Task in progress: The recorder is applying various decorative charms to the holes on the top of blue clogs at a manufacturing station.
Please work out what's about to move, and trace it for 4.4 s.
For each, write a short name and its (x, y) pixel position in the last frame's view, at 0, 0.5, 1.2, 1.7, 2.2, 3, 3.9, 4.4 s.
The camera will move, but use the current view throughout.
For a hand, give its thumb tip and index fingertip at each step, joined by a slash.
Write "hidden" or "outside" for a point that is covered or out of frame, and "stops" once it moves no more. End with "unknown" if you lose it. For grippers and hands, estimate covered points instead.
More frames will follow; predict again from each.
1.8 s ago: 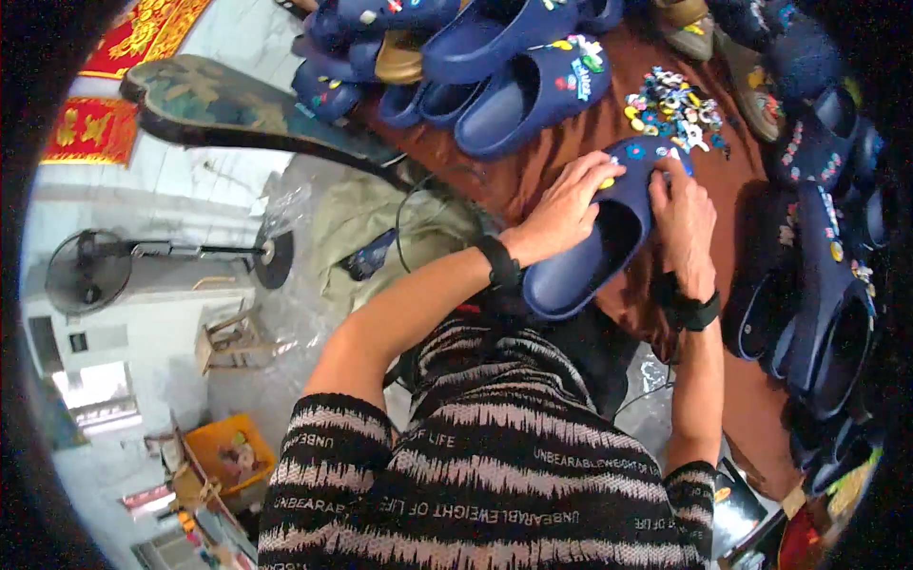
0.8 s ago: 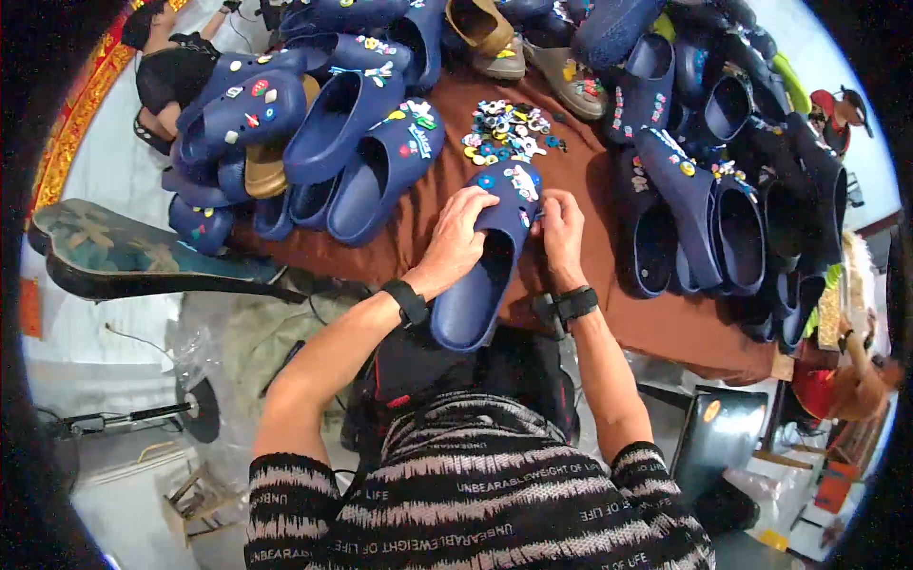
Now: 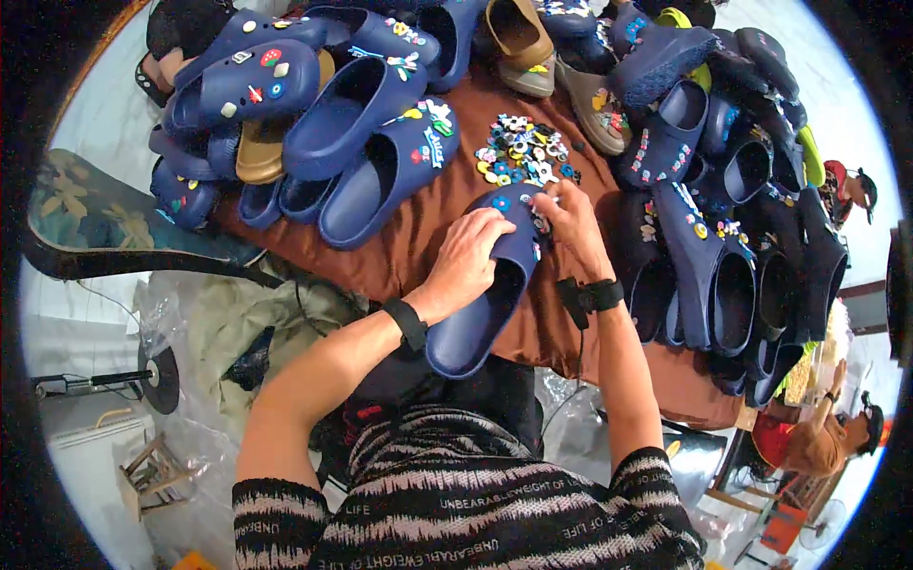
white cartoon charm: (552, 199) (565, 154) hidden hidden hidden hidden hidden hidden
right hand: (535, 200)/(544, 205) (551, 156)/(555, 148) (513, 206)/(528, 194) (527, 193)/(532, 193) (513, 199)/(523, 193) (522, 197)/(537, 190) (530, 159)/(535, 159) (507, 234)/(525, 231)

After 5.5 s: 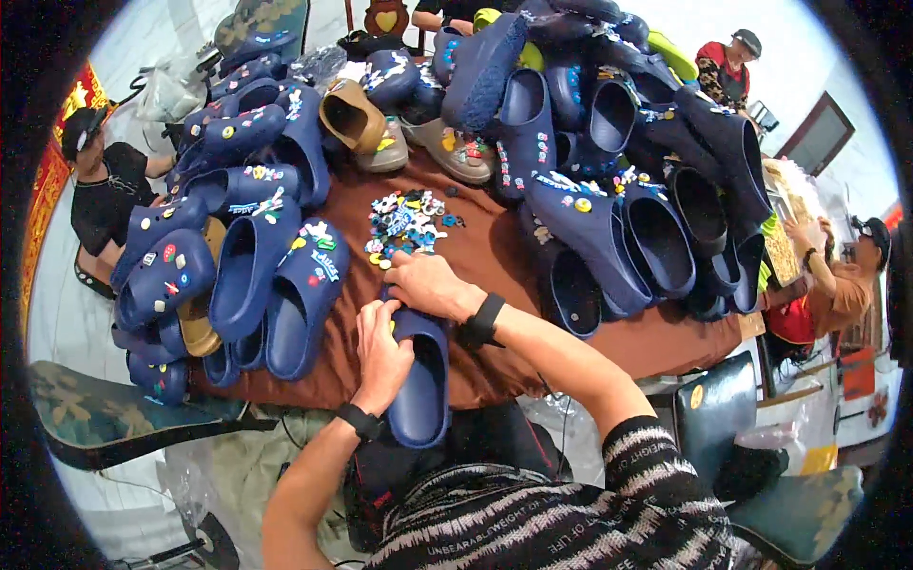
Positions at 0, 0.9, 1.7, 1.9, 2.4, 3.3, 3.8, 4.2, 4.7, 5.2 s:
white rabbit charm: hidden hidden hidden hidden hidden hidden hidden hidden (434, 215) (432, 257)
left hand: (398, 336)/(396, 304) (412, 334)/(395, 292) (401, 349)/(374, 311) unknown
right hand: (393, 289)/(395, 278) (404, 272)/(397, 269) (384, 306)/(388, 295) (389, 278)/(393, 268) (388, 328)/(390, 314) (411, 246)/(414, 234) (426, 234)/(420, 229) (420, 221)/(422, 216) (425, 226)/(431, 224) (440, 263)/(434, 254)

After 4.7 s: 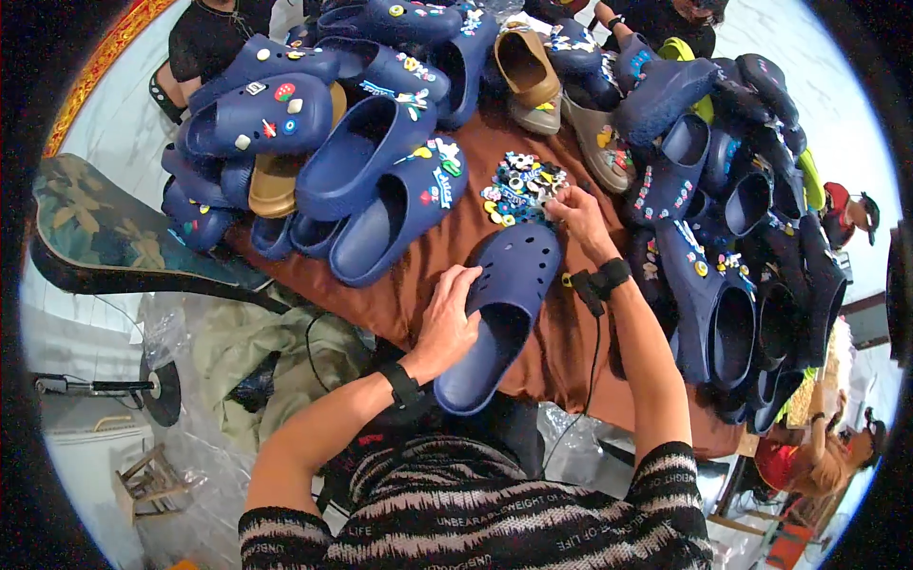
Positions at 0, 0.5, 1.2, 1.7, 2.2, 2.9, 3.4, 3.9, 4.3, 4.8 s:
white rabbit charm: (558, 197) (542, 236) (541, 253) stops
blue round charm: hidden hidden hidden hidden hidden hidden hidden hidden (563, 227) (545, 266)
left hand: (476, 314)/(478, 268) (471, 312)/(477, 267) (471, 312)/(483, 272) (471, 312)/(480, 271) (470, 313)/(480, 273) (469, 313)/(479, 272) (468, 312)/(479, 271) (469, 314)/(480, 273) (482, 316)/(485, 272) (514, 304)/(512, 276)
right hand: (547, 202)/(553, 203) (551, 246)/(550, 234) (553, 267)/(548, 255) (564, 270)/(563, 254) (550, 262)/(556, 258) (543, 258)/(555, 247) (564, 242)/(564, 242) (562, 214)/(563, 203) (570, 230)/(577, 232) (544, 274)/(550, 265)

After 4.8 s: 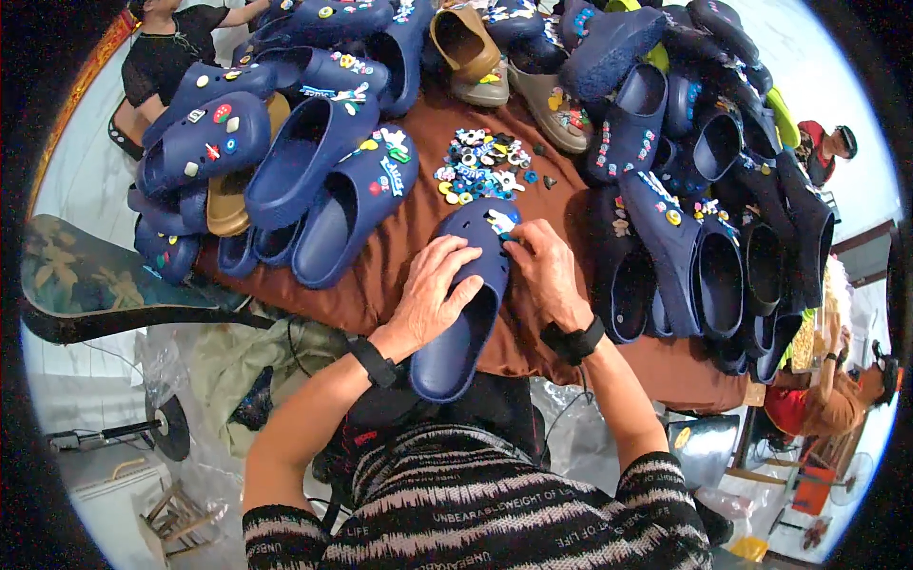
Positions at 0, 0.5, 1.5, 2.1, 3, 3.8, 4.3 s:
yellow round charm: hidden hidden (533, 248) (530, 253) hidden (519, 202) (519, 202)
right hand: (509, 246)/(514, 236) (511, 254)/(508, 242) (544, 246)/(545, 240) (532, 255)/(541, 250) (477, 177)/(481, 170) (517, 246)/(517, 253) (501, 250)/(519, 260)

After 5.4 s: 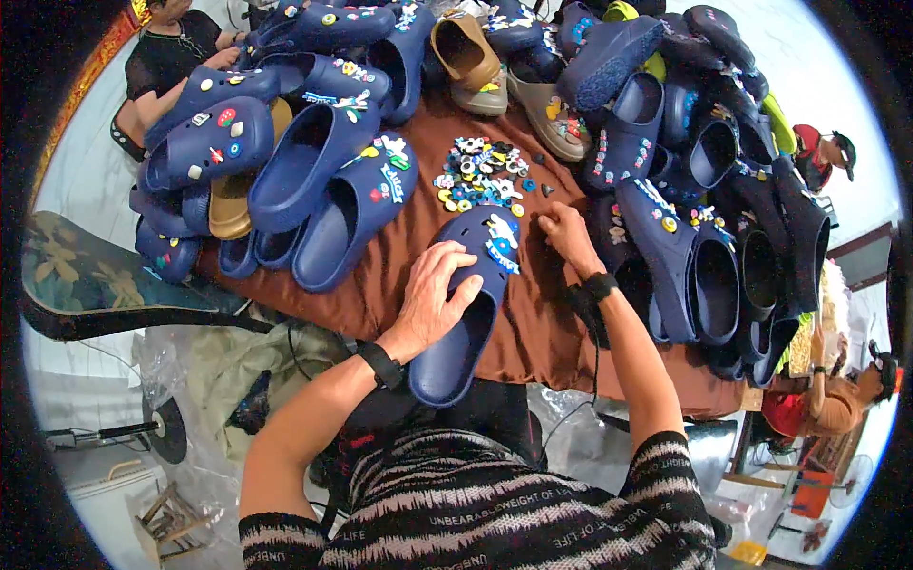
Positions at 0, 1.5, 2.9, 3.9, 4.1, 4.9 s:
small dark charm: (538, 158) (538, 158) (542, 160) (540, 190) (540, 196) (509, 217)
left hand: (476, 282)/(468, 260) (479, 280)/(466, 251) (485, 281)/(456, 233) (474, 280)/(456, 243) (476, 281)/(458, 244) (477, 281)/(461, 251)
right hand: (538, 218)/(542, 217) (523, 193)/(528, 200) (541, 172)/(547, 182) (542, 197)/(540, 190) (551, 192)/(537, 191) (518, 209)/(507, 204)

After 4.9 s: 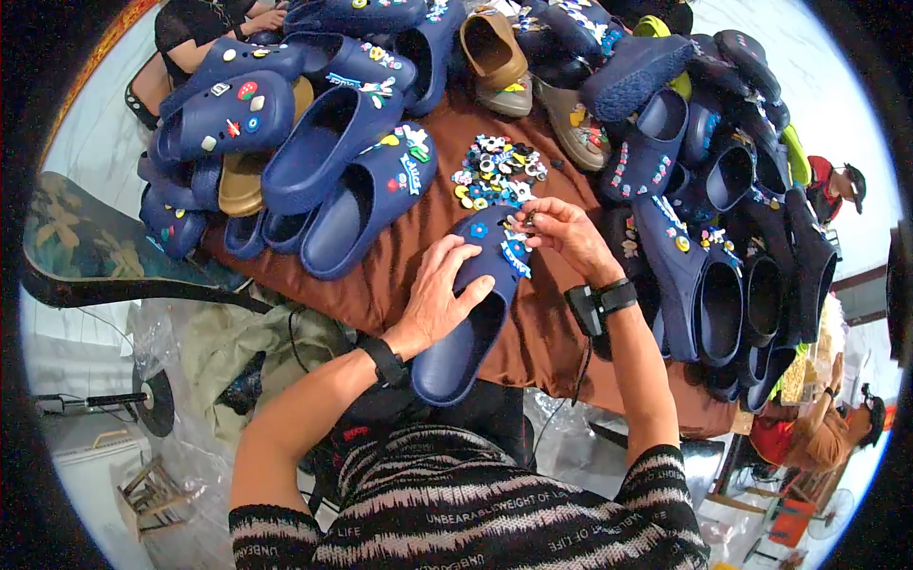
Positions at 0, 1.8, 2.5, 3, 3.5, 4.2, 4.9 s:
small dark charm: (525, 219) (500, 222) (501, 220) (502, 219) (505, 221) stops
right hand: (535, 213)/(524, 207) (504, 213)/(502, 212) (502, 220)/(513, 209) (504, 216)/(515, 215) (508, 224)/(510, 216) (511, 226)/(516, 212) (518, 230)/(511, 221)

